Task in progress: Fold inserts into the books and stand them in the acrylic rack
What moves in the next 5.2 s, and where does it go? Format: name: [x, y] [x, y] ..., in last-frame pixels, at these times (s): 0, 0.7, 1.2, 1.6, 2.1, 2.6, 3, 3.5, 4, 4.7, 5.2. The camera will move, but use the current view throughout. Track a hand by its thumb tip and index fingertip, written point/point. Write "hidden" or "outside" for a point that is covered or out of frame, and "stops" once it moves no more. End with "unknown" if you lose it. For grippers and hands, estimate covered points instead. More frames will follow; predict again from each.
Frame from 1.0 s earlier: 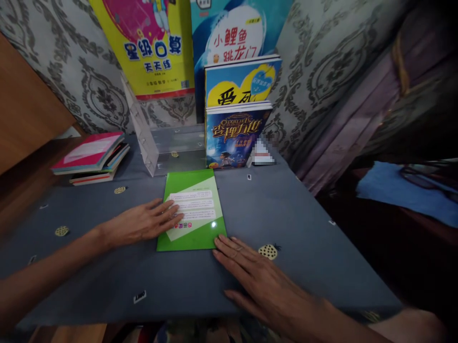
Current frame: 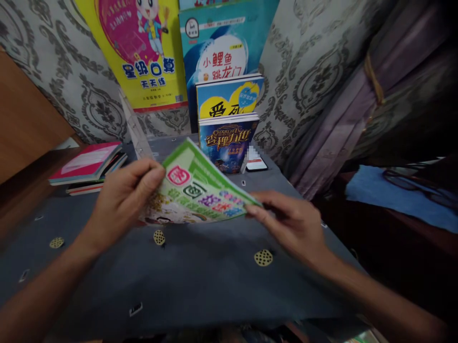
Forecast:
green picture book: [197, 192] [196, 231] [195, 230] [195, 229] [195, 230] [194, 228] [194, 227] [195, 226] [194, 227] [193, 230] [193, 222]
left hand: [163, 170]/[155, 192] [172, 199]/[172, 202] [175, 199]/[176, 195] [171, 202]/[177, 195] [174, 200]/[176, 196] [190, 200]/[198, 192] [205, 223]/[219, 217] [211, 267]/[233, 269] [198, 292]/[215, 274] [175, 212]/[176, 199] [180, 205]/[179, 194]
right hand: [245, 205]/[236, 202] [212, 183]/[211, 189] [207, 183]/[207, 184] [168, 213]/[166, 191] [202, 203]/[197, 188] [213, 188]/[204, 182] [212, 191]/[203, 183] [210, 195]/[203, 185] [208, 202]/[201, 190] [210, 207]/[200, 194] [210, 207]/[200, 194]

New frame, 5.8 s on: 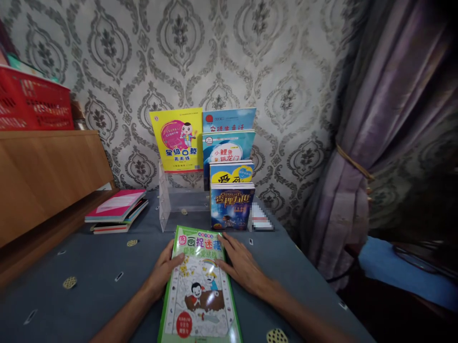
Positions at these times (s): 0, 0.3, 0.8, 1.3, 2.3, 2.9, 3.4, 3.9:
green picture book: [200, 282] [198, 281] [192, 266] [185, 234] [180, 215] [180, 208] stops
left hand: [188, 253]/[186, 242] [186, 252]/[185, 241] [180, 240]/[180, 231] [170, 234]/[168, 217] [167, 223]/[165, 212] [168, 228]/[164, 228] stops
right hand: [217, 261]/[217, 238] [217, 259]/[218, 232] [210, 251]/[213, 251] [206, 231]/[212, 238] [200, 213]/[199, 215] [197, 227]/[197, 227] stops

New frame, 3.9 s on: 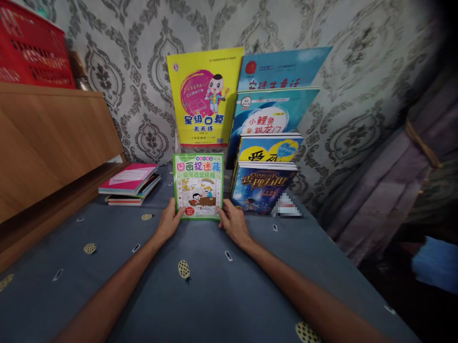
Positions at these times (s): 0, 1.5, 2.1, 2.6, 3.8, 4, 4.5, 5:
green picture book: [199, 187] [195, 187] [198, 179] [196, 153] [199, 115] [199, 116] [201, 131] [201, 132]
left hand: [185, 207]/[179, 208] [179, 203]/[175, 204] [181, 195]/[178, 197] [175, 171]/[173, 173] [182, 134]/[181, 133] [181, 137]/[179, 139] [178, 130]/[178, 136] [178, 129]/[178, 136]
right hand: [217, 208]/[218, 210] [218, 201]/[214, 203] [222, 192]/[217, 189] [226, 169]/[221, 168] [227, 124]/[223, 126] [228, 121]/[222, 121] [227, 105]/[217, 84] [218, 131]/[208, 132]

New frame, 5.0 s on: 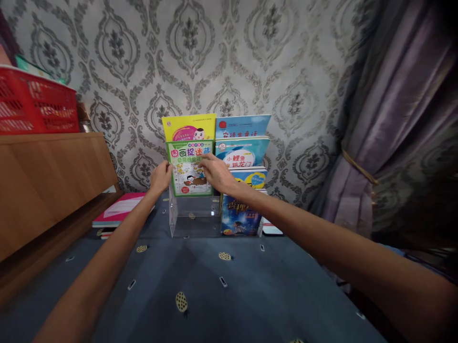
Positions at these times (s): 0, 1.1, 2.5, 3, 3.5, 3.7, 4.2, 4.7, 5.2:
pink book: [121, 208] [121, 208] [121, 208] [121, 208] [121, 208] [125, 206] [125, 209] [127, 213] [128, 219]
left hand: [171, 165]/[172, 171] [171, 165]/[172, 173] [169, 198]/[163, 191] [155, 226]/[151, 217] [143, 222]/[138, 212] [140, 221]/[129, 212] [133, 226]/[129, 219] [140, 229]/[137, 217] [135, 236]/[138, 223]
right hand: [204, 168]/[196, 169] [207, 220]/[196, 222] [218, 259]/[209, 260] stops

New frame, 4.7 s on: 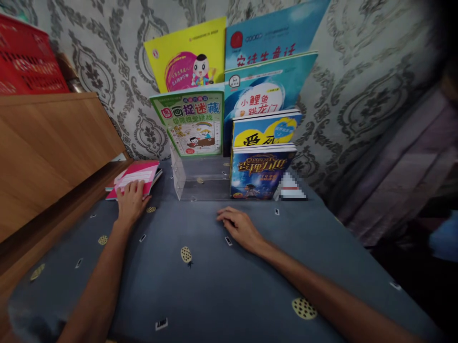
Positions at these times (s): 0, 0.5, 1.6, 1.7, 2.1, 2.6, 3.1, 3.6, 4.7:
pink book: [135, 179] [136, 185] [150, 232] [151, 233] [154, 230] [158, 243] [187, 250] [205, 253] [208, 261]
left hand: [147, 193]/[143, 182] [141, 199]/[144, 188] [153, 260]/[164, 242] [155, 264]/[165, 246] [157, 222]/[154, 210] [163, 238]/[161, 222] [194, 248]/[189, 227] [200, 233]/[199, 219] [194, 222]/[199, 213]
right hand: [225, 220]/[215, 222] [224, 220]/[214, 222] [224, 221]/[213, 223] [224, 221]/[214, 223] [224, 221]/[214, 224] [220, 225]/[212, 227] [217, 227]/[212, 225] [221, 227]/[217, 227] [222, 235]/[216, 221]

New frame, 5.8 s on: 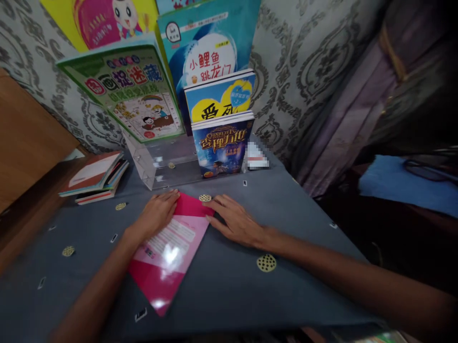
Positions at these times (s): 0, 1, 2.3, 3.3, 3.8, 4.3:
pink book: [168, 247] [162, 232] stops
left hand: [176, 204]/[181, 195] [202, 225]/[197, 220] [199, 219]/[195, 227] [202, 223]/[198, 223] [201, 224]/[206, 217] [203, 230]/[210, 221]
right hand: [207, 216]/[200, 208] [214, 211]/[204, 206] [214, 213]/[202, 206] [211, 218]/[205, 226] [211, 220]/[201, 222] [216, 214]/[204, 209]

